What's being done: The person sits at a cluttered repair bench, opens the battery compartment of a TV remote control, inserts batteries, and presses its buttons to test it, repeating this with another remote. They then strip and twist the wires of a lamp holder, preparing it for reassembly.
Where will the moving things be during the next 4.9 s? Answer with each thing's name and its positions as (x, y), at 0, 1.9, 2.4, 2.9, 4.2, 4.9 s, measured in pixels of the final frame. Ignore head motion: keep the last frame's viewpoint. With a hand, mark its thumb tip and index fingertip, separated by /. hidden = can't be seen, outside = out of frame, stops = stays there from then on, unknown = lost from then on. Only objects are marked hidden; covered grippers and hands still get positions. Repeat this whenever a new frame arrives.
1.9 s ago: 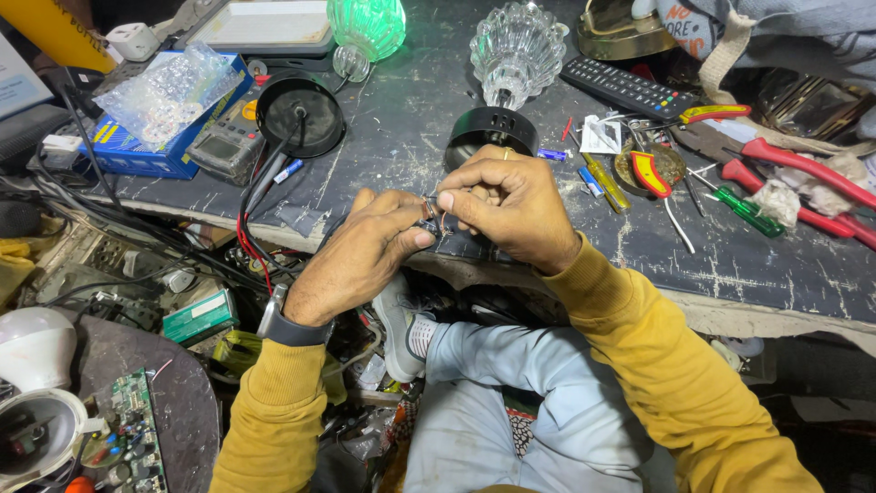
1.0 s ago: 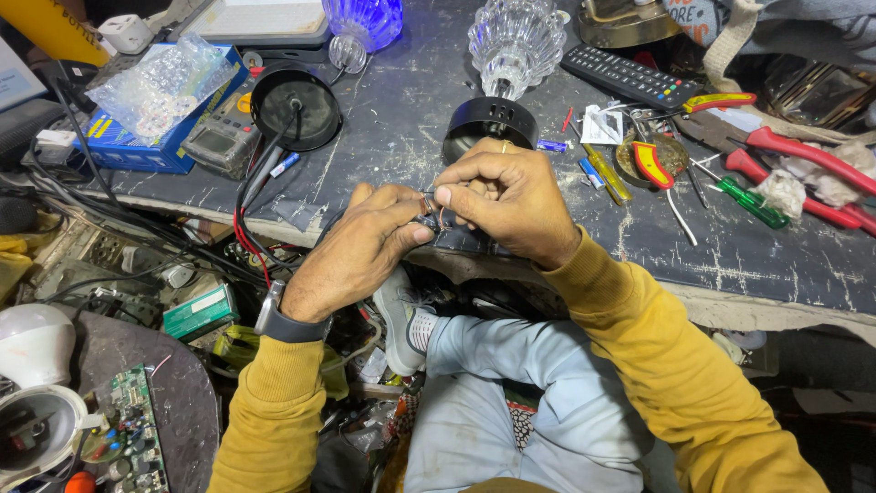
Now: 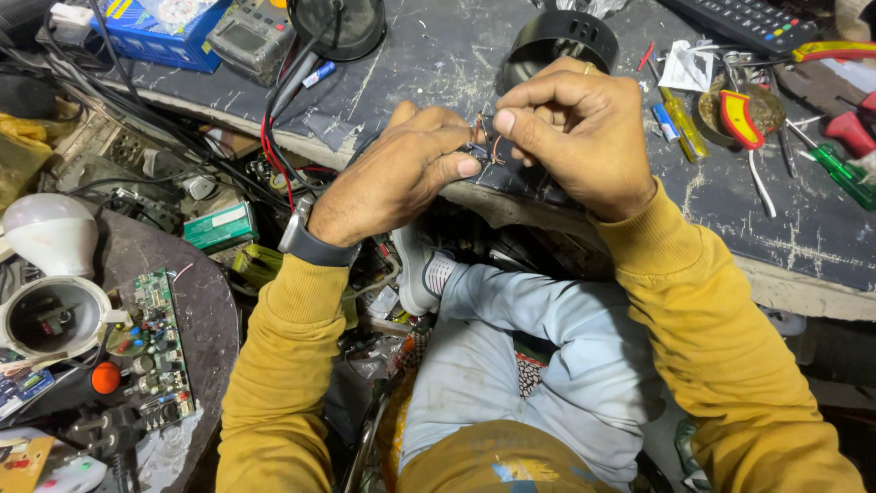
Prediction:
black power cable with stripped ends: (475, 148) hidden hidden hidden (481, 126) (513, 75)
short black lamp lead wire: hidden hidden hidden hidden (548, 83) (570, 55)
left hand: (476, 171)/(477, 145) (215, 271)/(235, 257) unknown

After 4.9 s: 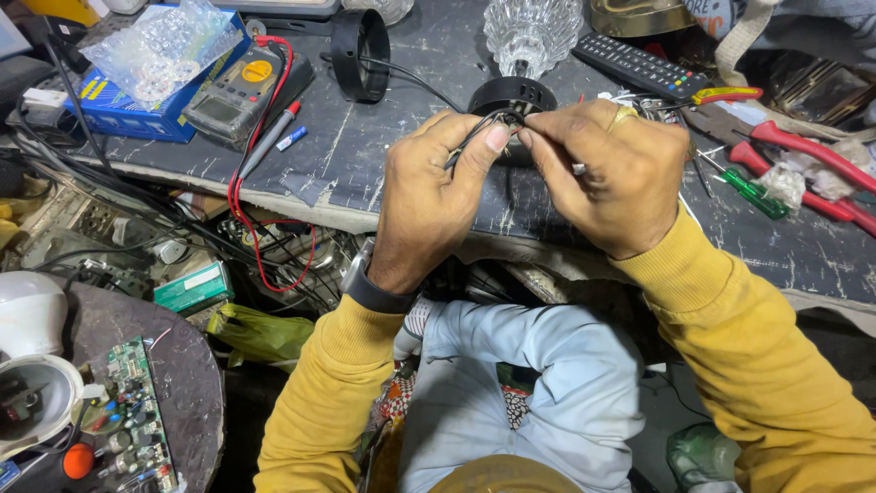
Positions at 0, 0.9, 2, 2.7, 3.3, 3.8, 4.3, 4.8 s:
black power cable with stripped ends: (472, 136) (492, 168) (483, 141) (483, 147) (535, 150) (526, 152) (518, 153) (508, 155)
short black lamp lead wire: (517, 118) (536, 160) (520, 131) (520, 136) (524, 127) (518, 129) (522, 134) (524, 135)
left hand: (500, 129)/(497, 123) (530, 171)/(535, 139) (506, 152)/(507, 139) (508, 157)/(507, 142) (519, 161)/(533, 133) (525, 166)/(527, 153) (517, 157)/(515, 150) (520, 163)/(522, 154)
right hand: (531, 133)/(537, 120) (550, 166)/(544, 175) (530, 140)/(536, 132) (523, 164)/(527, 153) (559, 147)/(551, 154) (542, 159)/(557, 156) (554, 138)/(555, 136) (547, 164)/(545, 152)

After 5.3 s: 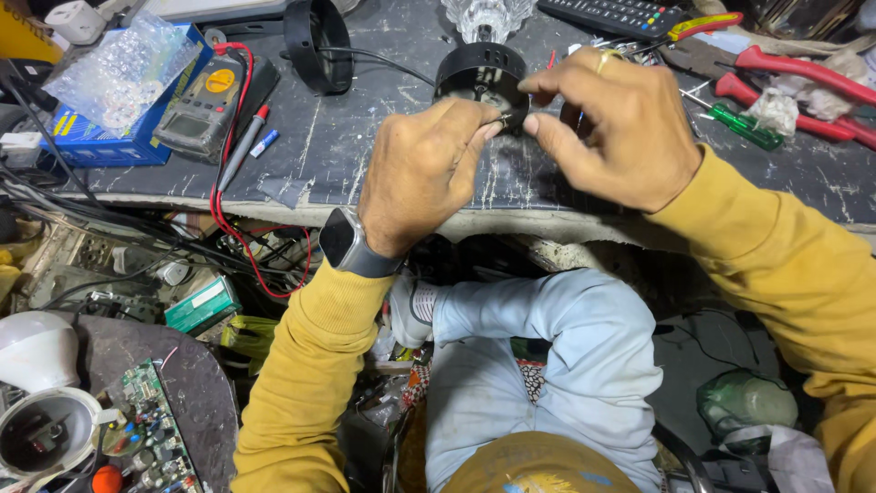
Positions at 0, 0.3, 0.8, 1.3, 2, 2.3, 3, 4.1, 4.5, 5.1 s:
black power cable with stripped ends: (498, 122) (491, 120) (512, 129) (493, 126) (452, 166) (464, 197) (466, 209) (473, 190) (474, 201) (472, 202)
short black lamp lead wire: (489, 93) (494, 95) (482, 97) (482, 94) (474, 105) (478, 115) (475, 114) (488, 109) (488, 113) (479, 114)
left hand: (491, 129)/(493, 112) (500, 122)/(499, 117) (495, 150)/(501, 131) (497, 134)/(496, 125) (453, 145)/(453, 104) (465, 184)/(474, 148) (460, 191)/(470, 168) (468, 169)/(472, 152) (470, 177)/(457, 136) (473, 180)/(451, 133)
right hand: (532, 120)/(530, 92) (542, 121)/(520, 99) (528, 114)/(521, 130) (535, 142)/(521, 116) (509, 122)/(513, 115) (521, 174)/(522, 163) (489, 131)/(478, 139) (493, 145)/(489, 139) (492, 155)/(489, 152) (482, 165)/(476, 156)

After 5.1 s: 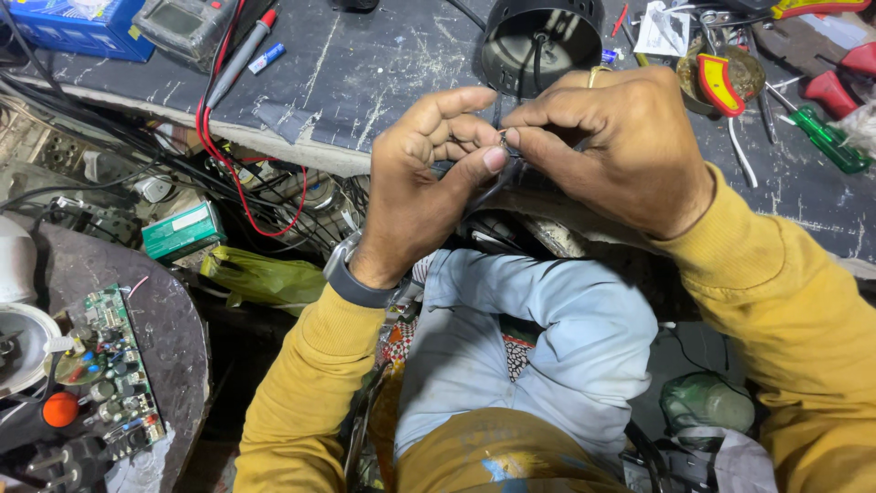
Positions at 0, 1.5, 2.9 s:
black power cable with stripped ends: (498, 175) (473, 146) (483, 141)
short black lamp lead wire: (531, 71) (524, 67) (519, 54)
left hand: (504, 149)/(490, 88) (444, 143)/(465, 106) (476, 127)/(462, 124)
right hand: (520, 135)/(515, 123) (491, 133)/(489, 115) (491, 123)/(494, 99)

